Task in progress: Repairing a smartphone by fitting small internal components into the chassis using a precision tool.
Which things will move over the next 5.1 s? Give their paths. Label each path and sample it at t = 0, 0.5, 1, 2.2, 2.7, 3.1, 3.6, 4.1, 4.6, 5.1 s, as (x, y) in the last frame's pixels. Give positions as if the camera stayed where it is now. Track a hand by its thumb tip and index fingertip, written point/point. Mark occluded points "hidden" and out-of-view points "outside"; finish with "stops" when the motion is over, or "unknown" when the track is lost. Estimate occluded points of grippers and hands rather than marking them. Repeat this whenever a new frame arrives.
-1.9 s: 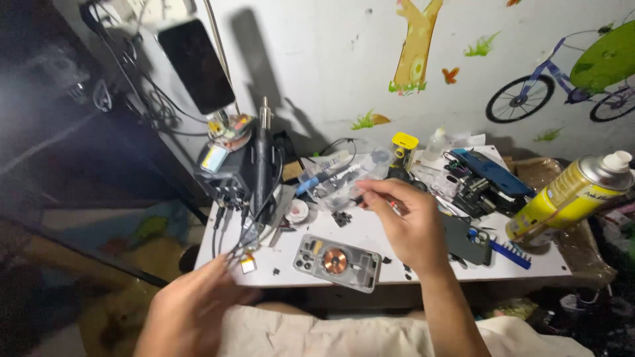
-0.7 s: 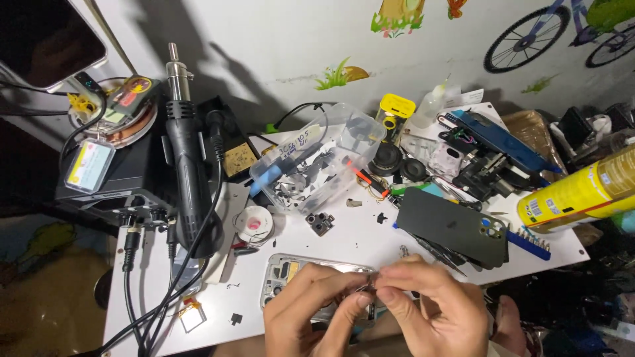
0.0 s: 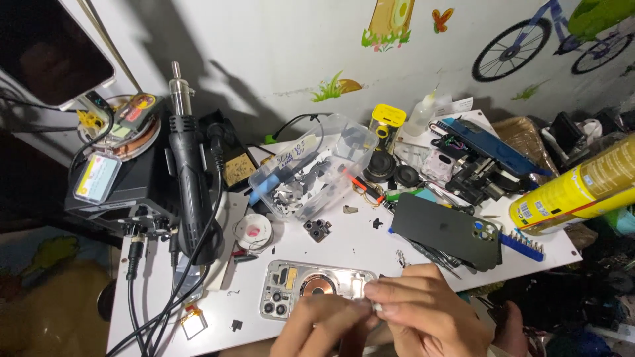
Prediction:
tiny thin phone component: (376, 307) (381, 327) (382, 340) (399, 348) outside outside (398, 348) (392, 348) (392, 346) (390, 339)
left hand: (371, 305)/(372, 300) (371, 328)/(368, 326) (368, 343)/(370, 337) outside outside (394, 354)/(391, 347) (392, 354)/(396, 341) (381, 351)/(383, 350) (389, 350)/(388, 353) (395, 338)/(382, 343)
right hand: (384, 296)/(389, 303) (496, 336)/(391, 330) (406, 348)/(386, 325) (449, 356)/(393, 327) outside/(414, 330) outside/(398, 354) (407, 349)/(389, 346) (402, 343)/(387, 329) (406, 335)/(395, 332) (399, 339)/(396, 343)

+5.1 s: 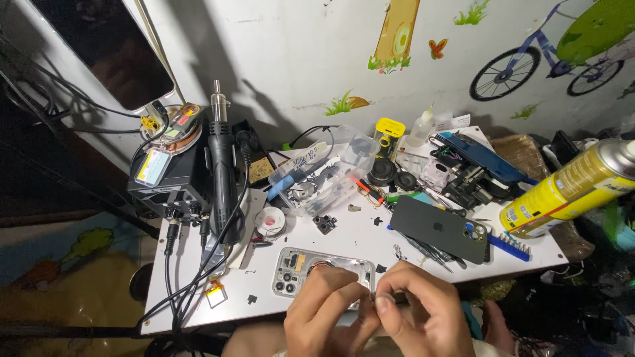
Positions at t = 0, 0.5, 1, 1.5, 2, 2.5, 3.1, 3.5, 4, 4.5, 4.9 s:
tiny thin phone component: (373, 297) (407, 290) (369, 294) (364, 299) (357, 300) (351, 304) (342, 311) (347, 316) (348, 317) (331, 302) (332, 293)
left hand: (375, 289)/(366, 295) (340, 287)/(340, 288) (364, 296)/(364, 298) (366, 306)/(357, 301) (358, 312)/(351, 305) (346, 327)/(341, 319) (335, 313)/(331, 318) (336, 317)/(343, 321) (339, 311)/(344, 313) (324, 295)/(328, 301) (294, 279)/(303, 287)
right hand: (381, 298)/(381, 307) (407, 286)/(401, 297) (376, 288)/(376, 296) (371, 300)/(369, 310) (364, 299)/(361, 313) (358, 300)/(353, 312) (355, 297)/(349, 308) (361, 309)/(358, 317) (361, 323)/(360, 322) (360, 328)/(361, 325) (378, 244)/(373, 241)

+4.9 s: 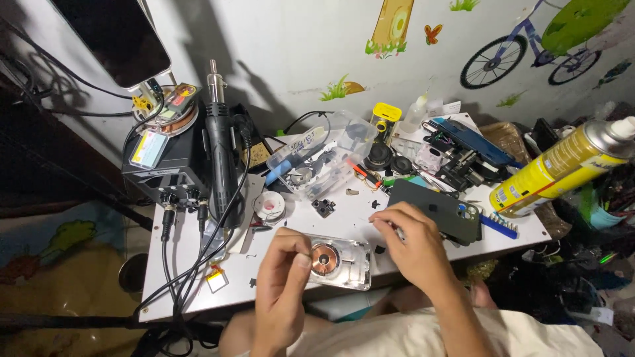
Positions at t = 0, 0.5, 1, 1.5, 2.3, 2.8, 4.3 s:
phone chassis with copper coil: (324, 260) (324, 260) (324, 260) (324, 260) (326, 284) (329, 291) (325, 280)
tiny thin phone component: (340, 266) (341, 256) (341, 247) (347, 251) (338, 279) (333, 295) (334, 329)
left hand: (303, 253)/(311, 261) (328, 242)/(333, 254) (339, 248)/(342, 260) (327, 245)/(334, 253) (320, 311)/(333, 299) (321, 323)/(314, 321) (330, 322)/(336, 336)
right hand: (378, 222)/(373, 220) (377, 214)/(371, 205) (352, 248)/(343, 242) (361, 252)/(359, 250) (347, 255)/(344, 256) (343, 287)/(337, 293) (334, 317)/(338, 322)

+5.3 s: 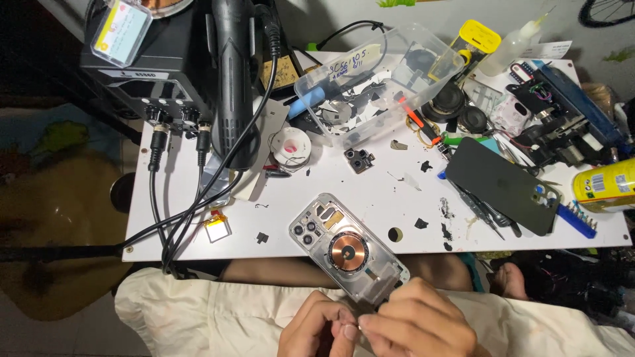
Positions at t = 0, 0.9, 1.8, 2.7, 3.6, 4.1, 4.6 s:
left hand: (356, 320)/(354, 329) (356, 332)/(354, 324) (353, 286)/(367, 275) (353, 286)/(363, 281) (352, 284)/(365, 279) (348, 280)/(359, 267) (349, 280)/(356, 261)
right hand: (363, 319)/(361, 315) (371, 331)/(374, 340) (368, 265)/(367, 274) (369, 262)/(370, 270) (382, 278)/(355, 275) (374, 266)/(355, 260) (539, 179)/(533, 164)

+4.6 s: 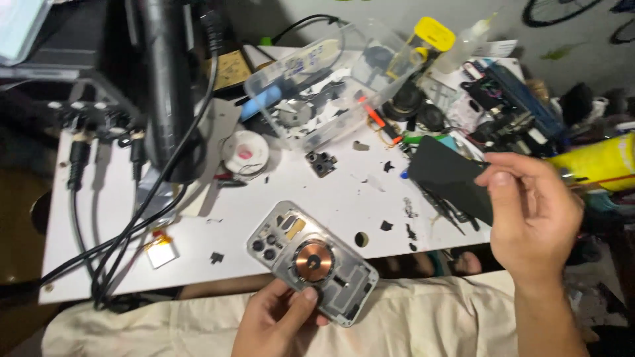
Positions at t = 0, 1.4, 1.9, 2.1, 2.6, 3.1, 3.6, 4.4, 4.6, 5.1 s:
silver precision knife: hidden (461, 132) (471, 136) (512, 142) (420, 243) (377, 233) (373, 233) (376, 231) stops
left hand: (315, 290)/(322, 268) (307, 285)/(312, 260) (310, 286)/(320, 273) (313, 283)/(322, 270) (314, 280)/(323, 278) (316, 283)/(322, 266) (317, 282)/(322, 267) (319, 278)/(324, 272) stops
right hand: (494, 175)/(488, 161) (463, 146)/(469, 138) (477, 146)/(484, 136) (527, 144)/(521, 131) (433, 236)/(439, 228) (383, 221)/(371, 234) stops

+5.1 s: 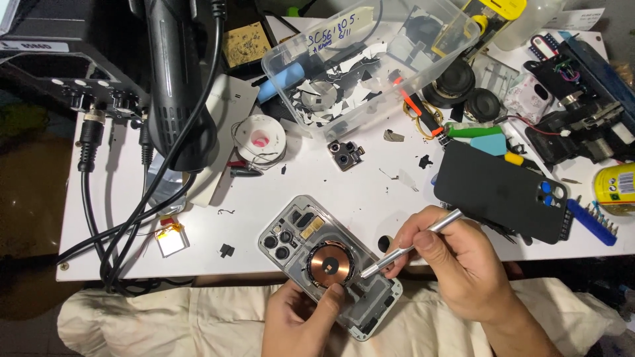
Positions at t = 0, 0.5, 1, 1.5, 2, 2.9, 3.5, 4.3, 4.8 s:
silver precision knife: (409, 245) (409, 245) (410, 245) (413, 244) (406, 248) (408, 246) (406, 245) (401, 235) (403, 235)
left hand: (340, 285)/(342, 274) (341, 284)/(342, 277) (341, 284)/(339, 276) (323, 280)/(330, 268) (323, 278)/(337, 269) (334, 277)/(339, 272) (338, 281)/(338, 275) (340, 282)/(340, 280) (341, 280)/(341, 275)
right hand: (417, 232)/(399, 245) (418, 233)/(400, 245) (418, 232)/(398, 245) (421, 234)/(402, 245) (415, 239)/(393, 252) (418, 235)/(396, 248) (416, 234)/(395, 246) (408, 220)/(392, 237) (412, 221)/(394, 237)

